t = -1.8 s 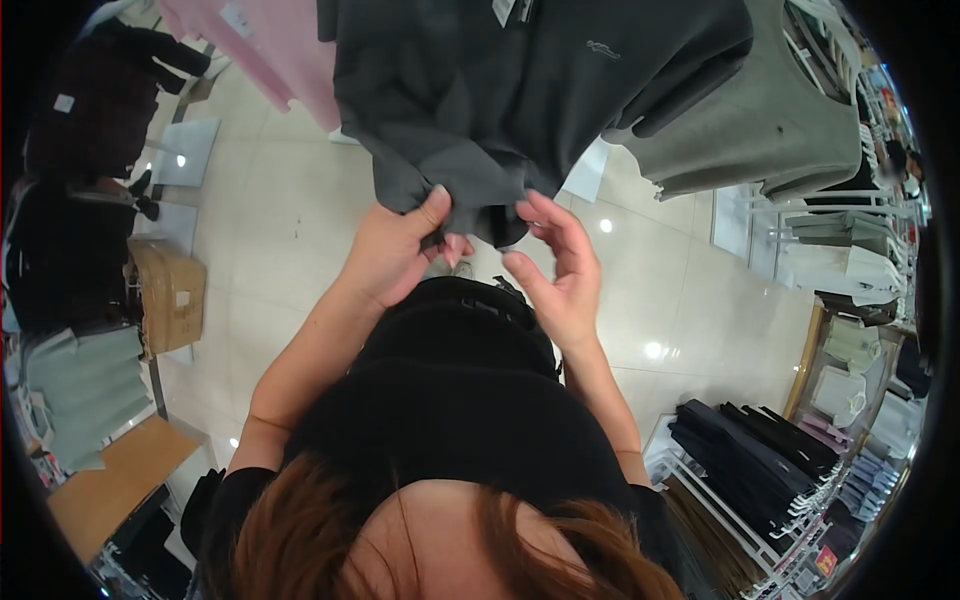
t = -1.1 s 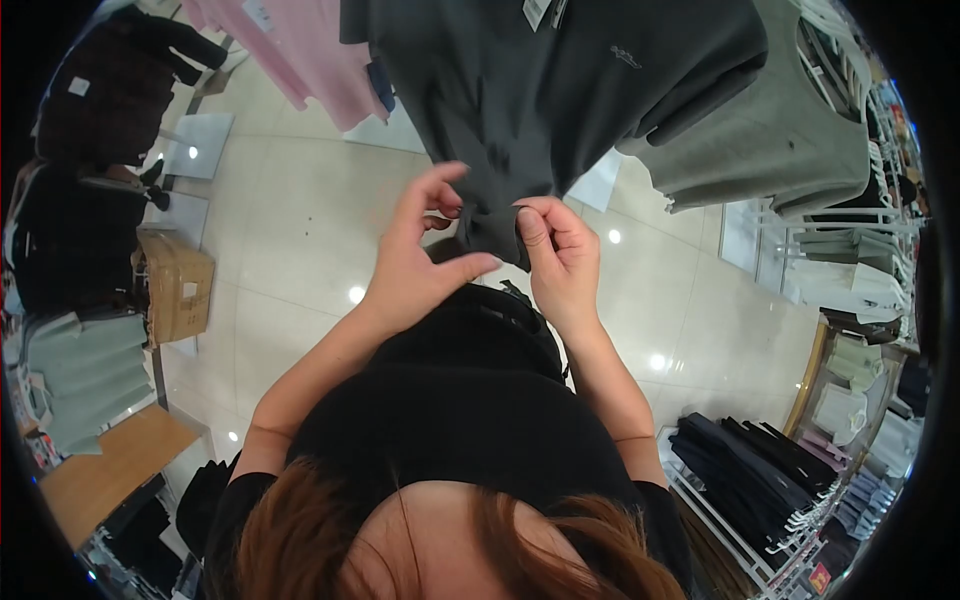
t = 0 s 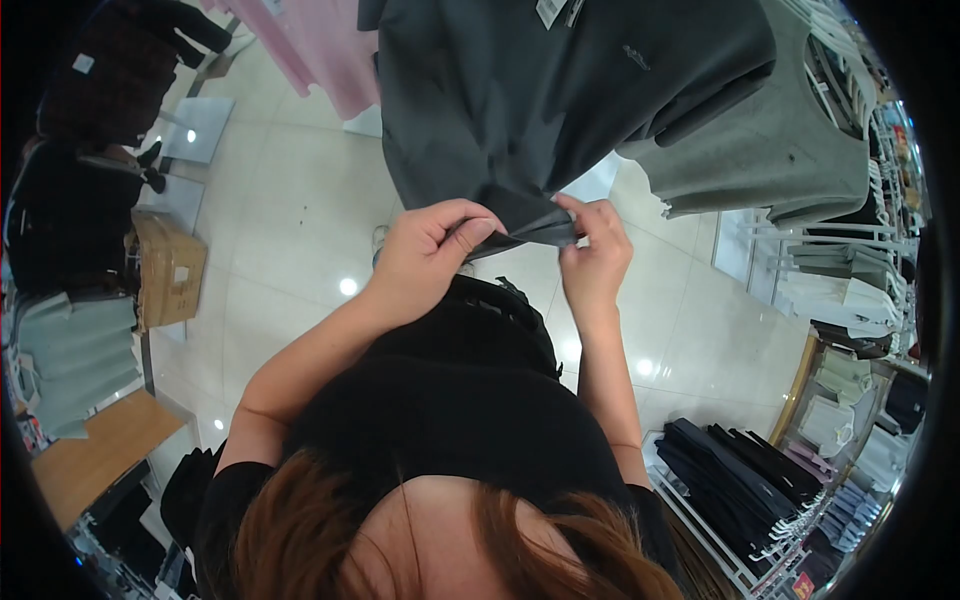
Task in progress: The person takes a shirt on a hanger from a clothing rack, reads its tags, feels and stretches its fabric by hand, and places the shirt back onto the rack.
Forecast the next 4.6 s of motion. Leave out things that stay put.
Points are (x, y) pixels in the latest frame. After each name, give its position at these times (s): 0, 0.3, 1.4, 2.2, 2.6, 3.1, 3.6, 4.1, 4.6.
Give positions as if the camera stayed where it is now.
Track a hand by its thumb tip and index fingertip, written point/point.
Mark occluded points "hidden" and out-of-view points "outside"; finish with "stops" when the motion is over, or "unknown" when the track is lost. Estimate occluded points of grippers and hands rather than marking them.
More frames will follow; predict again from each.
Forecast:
dark gray polo shirt on a white hanger: (533, 102) (518, 97) (496, 27) outside outside (500, 28) (497, 18) outside (515, 41)
left hand: (488, 219)/(495, 231) (483, 186)/(490, 201) (256, 30)/(282, 10) (241, 9)/outside outside (403, 88)/(404, 68) (367, 17)/(377, 25) (477, 93)/(491, 56) (386, 92)/(409, 20)
right hand: (569, 229)/(567, 199) (523, 255)/(529, 242) (617, 124)/(604, 106) (604, 111)/(595, 97) (485, 102)/(481, 93) (400, 155)/(406, 124) (491, 124)/(500, 105) (449, 109)/(487, 56) (605, 162)/(609, 150)

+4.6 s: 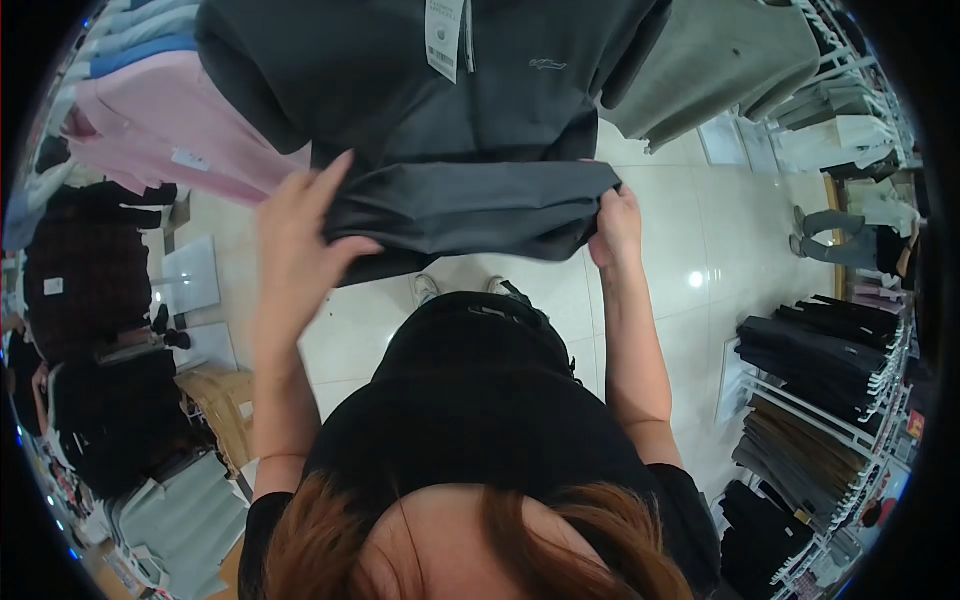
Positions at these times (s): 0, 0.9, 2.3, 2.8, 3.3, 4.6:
dark gray polo shirt on a white hanger: (450, 120) (530, 133) (586, 130) (568, 129) (546, 134) (534, 142)
left hand: (371, 242)/(348, 164) (532, 164)/(548, 142) (568, 192)/(607, 204) (533, 184)/(547, 166) (408, 149)/(437, 145) (354, 156)/(379, 154)
right hand: (583, 181)/(581, 164) (627, 249)/(638, 219) (650, 206)/(615, 185) (621, 237)/(619, 185) (661, 239)/(658, 221) (681, 234)/(684, 210)

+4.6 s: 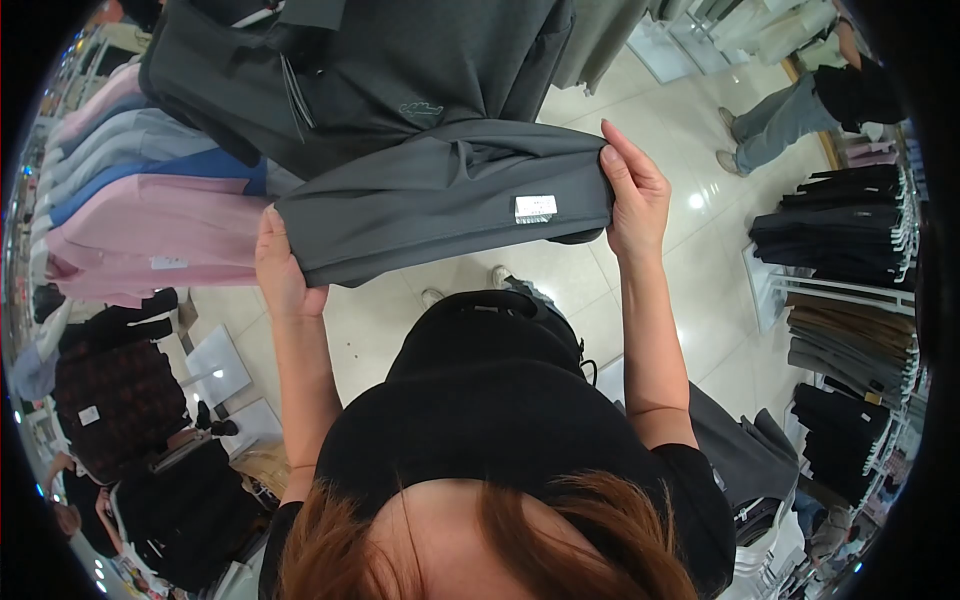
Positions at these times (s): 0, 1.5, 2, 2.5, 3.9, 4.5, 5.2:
dark gray polo shirt on a white hanger: (413, 127) (388, 178) (382, 166) (365, 161) (430, 127) (431, 167) (361, 166)
left hand: (274, 208)/(294, 198) (301, 254)/(344, 213) (267, 388)/(286, 333) (276, 377)/(282, 362) (274, 426)/(274, 411) (279, 443)/(273, 414) (368, 310)/(382, 282)
right hand: (605, 150)/(601, 126) (452, 104)/(465, 88) (500, 52)/(503, 50) (509, 34)/(516, 33) (560, 56)/(549, 36) (596, 109)/(595, 58) (453, 301)/(428, 280)

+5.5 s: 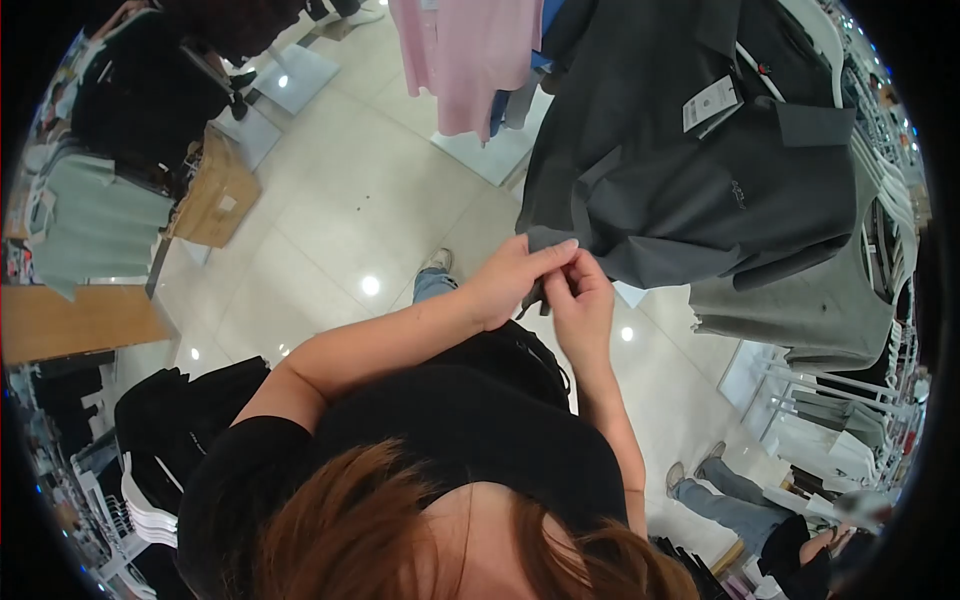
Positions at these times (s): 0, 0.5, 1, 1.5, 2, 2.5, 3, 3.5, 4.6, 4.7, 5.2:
dark gray polo shirt on a white hanger: (660, 172) (662, 189) (656, 213) (639, 224) (650, 231) (647, 235) (639, 215) (657, 218) (664, 215) (678, 199) (665, 188)
left hand: (569, 246)/(566, 260) (601, 310)/(606, 280) (540, 310)/(545, 290) (446, 248)/(450, 234) (414, 151)/(437, 152) (399, 157)/(419, 160) (526, 209)/(530, 220) (555, 299)/(554, 281) (594, 216)/(600, 217) (625, 257)/(629, 248) (560, 204)/(580, 185)
right hand: (550, 263)/(548, 258) (601, 290)/(606, 272) (649, 321)/(650, 310) (730, 325)/(724, 319) (729, 318)/(708, 317) (730, 328)/(707, 330) (651, 343)/(663, 318) (642, 323)/(641, 305) (637, 321)/(699, 261) (597, 304)/(671, 215) (679, 243)/(661, 241)

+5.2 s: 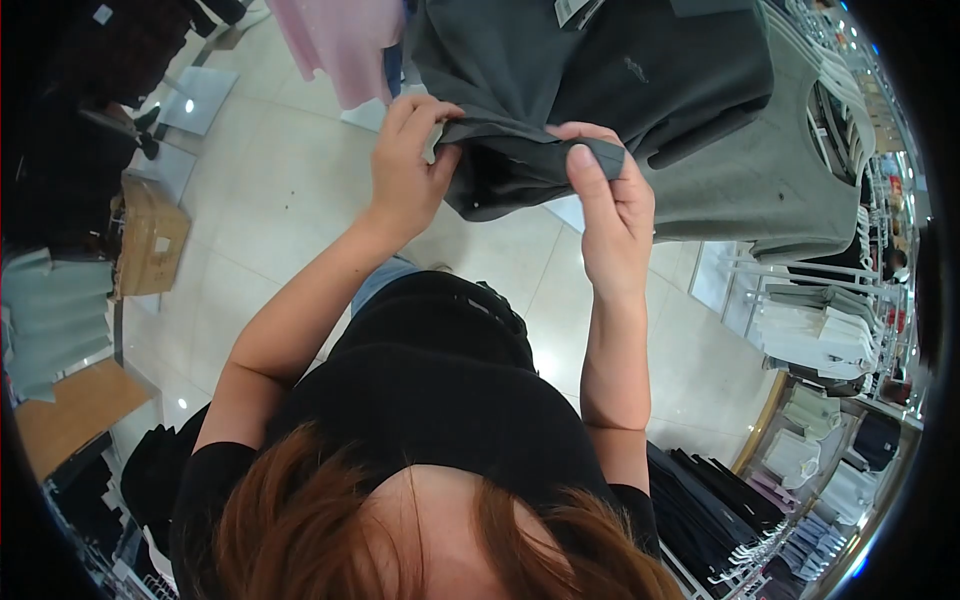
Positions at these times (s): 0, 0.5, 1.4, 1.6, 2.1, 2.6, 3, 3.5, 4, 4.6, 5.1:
dark gray polo shirt on a white hanger: (555, 90) (561, 102) (585, 126) (582, 127) (585, 105) (579, 120) (594, 144) (581, 129) (577, 127) (588, 120) (590, 60)
left hand: (446, 140)/(459, 113) (485, 146)/(490, 158) (385, 129)/(408, 139) (381, 128)/(391, 145) (528, 215)/(512, 220) (444, 208)/(446, 192) (413, 168)/(429, 145) (384, 131)/(420, 141) (402, 112)/(427, 123) (411, 192)/(425, 177) (437, 181)/(438, 156)
right hand: (581, 144)/(561, 148) (540, 207)/(554, 168) (726, 204)/(702, 184) (725, 208)/(707, 193) (522, 260)/(583, 156) (710, 190)/(676, 165) (754, 221)/(726, 202) (731, 213)/(713, 205) (709, 205)/(691, 200) (635, 227)/(632, 224) (511, 234)/(508, 197)

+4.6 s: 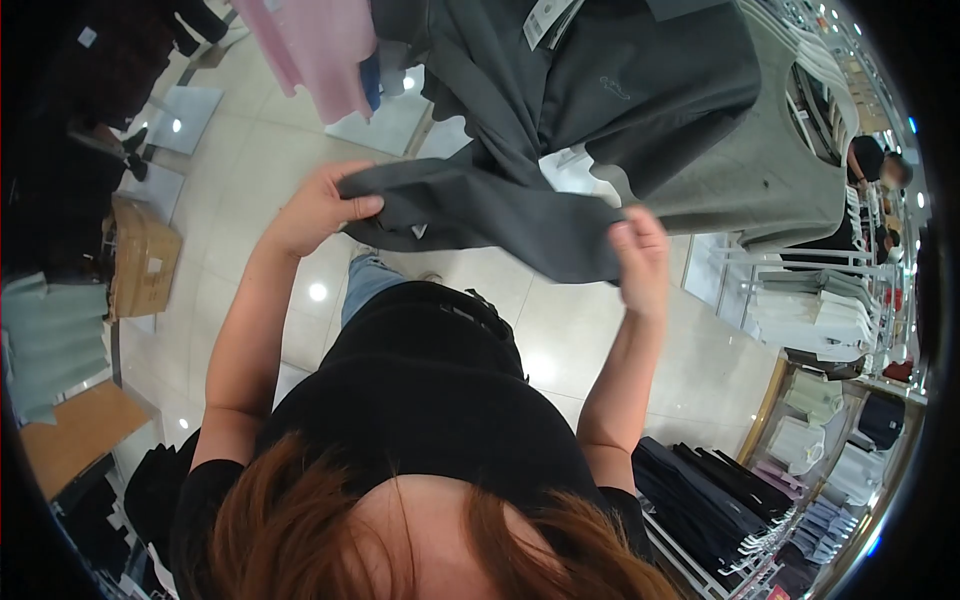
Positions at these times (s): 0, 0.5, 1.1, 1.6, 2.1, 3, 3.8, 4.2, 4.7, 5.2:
dark gray polo shirt on a white hanger: (555, 120) (554, 59) (558, 27) (568, 39) (602, 186) (646, 349) (577, 259) (562, 247) (591, 269) (476, 216)
left hand: (382, 204)/(395, 188) (412, 191)/(412, 167) (380, 176)/(376, 149) (412, 57)/(411, 34) (397, 302)/(453, 256) (399, 346)/(407, 347) (376, 322)/(409, 291) (376, 312)/(403, 281) (315, 251)/(350, 226) (260, 112)/(314, 106)
right hand: (610, 224)/(607, 221) (484, 239)/(479, 203) outside (798, 22)/(800, 6) (869, 216)/(857, 208) (765, 334)/(762, 322) (756, 303)/(754, 320) (758, 297)/(761, 314) (806, 357)/(811, 370) (707, 364)/(687, 368)

